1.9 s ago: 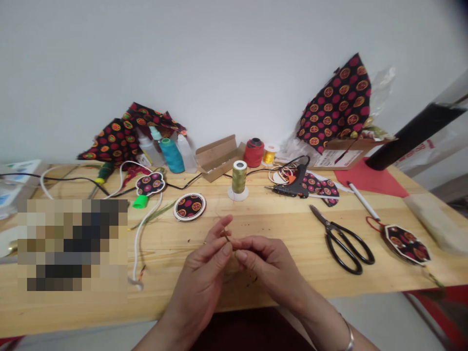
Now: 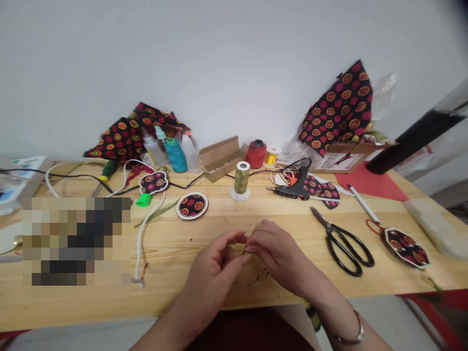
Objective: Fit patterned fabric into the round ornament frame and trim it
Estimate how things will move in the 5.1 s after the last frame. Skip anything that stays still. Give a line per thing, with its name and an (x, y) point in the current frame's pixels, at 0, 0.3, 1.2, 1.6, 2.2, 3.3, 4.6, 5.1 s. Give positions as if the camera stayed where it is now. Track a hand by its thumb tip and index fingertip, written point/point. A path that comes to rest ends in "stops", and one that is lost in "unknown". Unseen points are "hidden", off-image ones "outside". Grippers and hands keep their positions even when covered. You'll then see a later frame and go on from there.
olive green thread bundle: (242, 249) (242, 251) (246, 248) (244, 242) (240, 239) (242, 244) (241, 244) (228, 233)
black scissors: (338, 240) (338, 240) (338, 240) (335, 238) (331, 235) (284, 269) (281, 269) (291, 295)
left hand: (246, 254)/(245, 236) (244, 257)/(255, 244) (246, 252)/(256, 252) (246, 247)/(250, 248) (243, 243)/(244, 241) (243, 247)/(248, 244) (244, 248)/(248, 246) (231, 236)/(231, 237)
right hand: (249, 244)/(249, 257) (247, 246)/(248, 262) (252, 238)/(249, 246) (336, 236)/(340, 230) (332, 245)/(330, 234) (271, 277)/(268, 286) (264, 279)/(281, 288) (286, 330)/(300, 315)

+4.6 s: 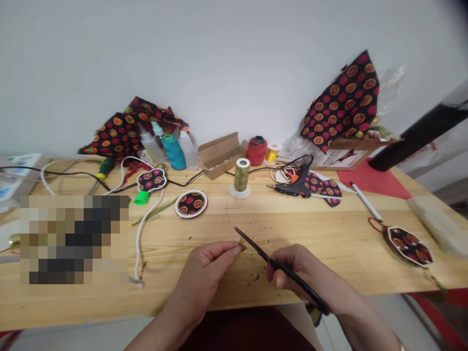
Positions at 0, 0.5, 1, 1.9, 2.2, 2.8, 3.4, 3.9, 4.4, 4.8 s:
olive green thread bundle: (241, 244) (227, 232) (223, 228) (230, 234) (231, 234) (238, 239) (245, 248) stops
black scissors: (282, 270) (292, 296) (308, 309) (340, 233) stops
left hand: (243, 248)/(248, 245) (231, 235)/(231, 236) (225, 231)/(225, 231) (231, 238)/(234, 240) (232, 238)/(234, 240) (239, 243)/(244, 248) (246, 251)/(253, 258) (245, 250)/(252, 257) (244, 250)/(248, 264) (244, 249)/(251, 255)
right hand: (265, 280)/(281, 288) (287, 332)/(302, 316) (320, 335)/(301, 301) (272, 258)/(266, 264) (261, 263)/(265, 271) (264, 255)/(264, 268) (258, 240)/(256, 253) (255, 238)/(254, 250) (258, 234)/(253, 241) (246, 250)/(242, 249)

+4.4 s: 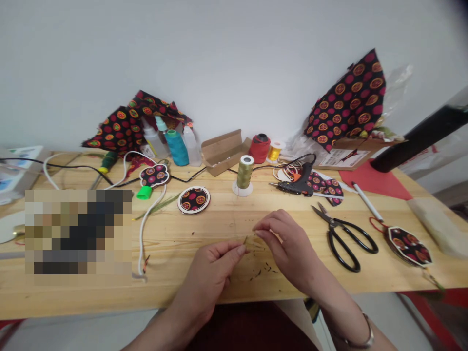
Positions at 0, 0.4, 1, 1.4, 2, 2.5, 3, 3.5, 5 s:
olive green thread bundle: (247, 243) (246, 243) (245, 247) (245, 242) (248, 237) (246, 222) (251, 206) (248, 198) (232, 243)
left hand: (247, 246)/(251, 259) (247, 244)/(253, 250) (249, 248)/(256, 252) (243, 242)/(251, 254) (240, 236)/(245, 223) (223, 223)/(228, 218) (237, 205)/(238, 189) (246, 208)/(252, 209) (246, 253)/(253, 257)
right hand: (261, 230)/(257, 237) (249, 246)/(245, 244) (244, 248)/(245, 247) (247, 239)/(251, 247) (255, 228)/(262, 237) (262, 203)/(269, 214) (254, 182)/(263, 194) (257, 166)/(254, 183) (262, 260)/(247, 276)

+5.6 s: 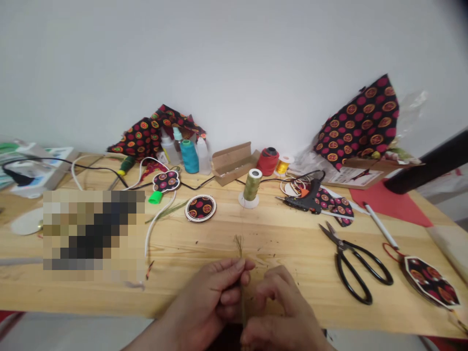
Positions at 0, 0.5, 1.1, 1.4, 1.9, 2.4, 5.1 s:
olive green thread bundle: (241, 273) (239, 262) (241, 250) (236, 259) (232, 249) (231, 235) hidden
left hand: (249, 264)/(253, 271) (247, 237)/(249, 241) (245, 220)/(249, 222) (242, 214)/(242, 219) (237, 204)/(236, 210) (239, 190)/(239, 194) (232, 267)/(231, 285)
right hand: (240, 328)/(248, 316) (242, 349)/(237, 345) (244, 325)/(239, 324) (250, 299)/(242, 283) (257, 179)/(248, 197) (280, 142)/(262, 159) unknown

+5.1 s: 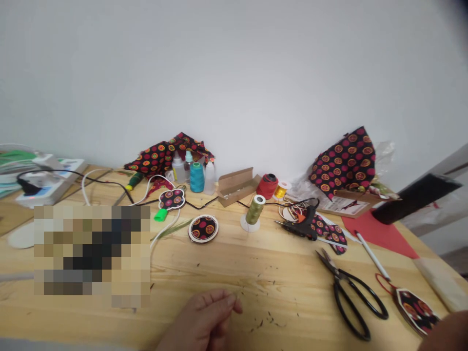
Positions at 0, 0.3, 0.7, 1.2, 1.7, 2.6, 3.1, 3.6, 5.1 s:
black scissors: (347, 287) (347, 287) (347, 287) (347, 287) (346, 285) (309, 331) (285, 338) (281, 334) (293, 333)
olive green thread spool: (254, 213) (254, 213) (254, 208) (260, 193) stops
left hand: (240, 292)/(236, 312) (244, 294)/(240, 312) (246, 295)/(243, 314) (247, 293)/(244, 312) (247, 286)/(245, 302) (249, 288)/(251, 300) (249, 290)/(252, 310) (249, 290)/(257, 308) (245, 286)/(247, 303)

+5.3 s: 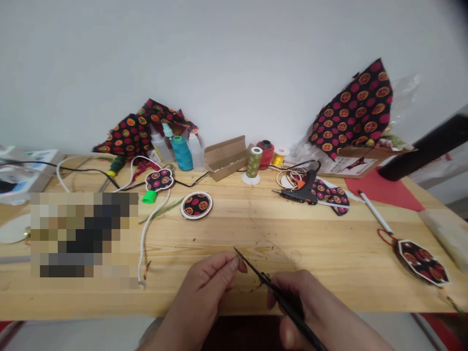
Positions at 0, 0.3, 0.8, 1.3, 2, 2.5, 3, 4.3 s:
black scissors: (282, 297) (278, 300) (277, 298) (278, 298) (284, 300) (294, 305) (352, 254) (356, 259)
left hand: (241, 260)/(245, 279) (243, 264)/(254, 270) (243, 265)/(256, 264) (245, 265)/(255, 273) (239, 260)/(247, 268) (246, 267)/(249, 288) (239, 259)/(244, 278) (245, 258)/(249, 274)
right hand: (277, 341)/(281, 322) (270, 342)/(275, 322) (271, 328)/(264, 320) (279, 326)/(274, 338) (284, 326)/(286, 334) (281, 336)/(286, 331) (350, 255)/(355, 263) unknown

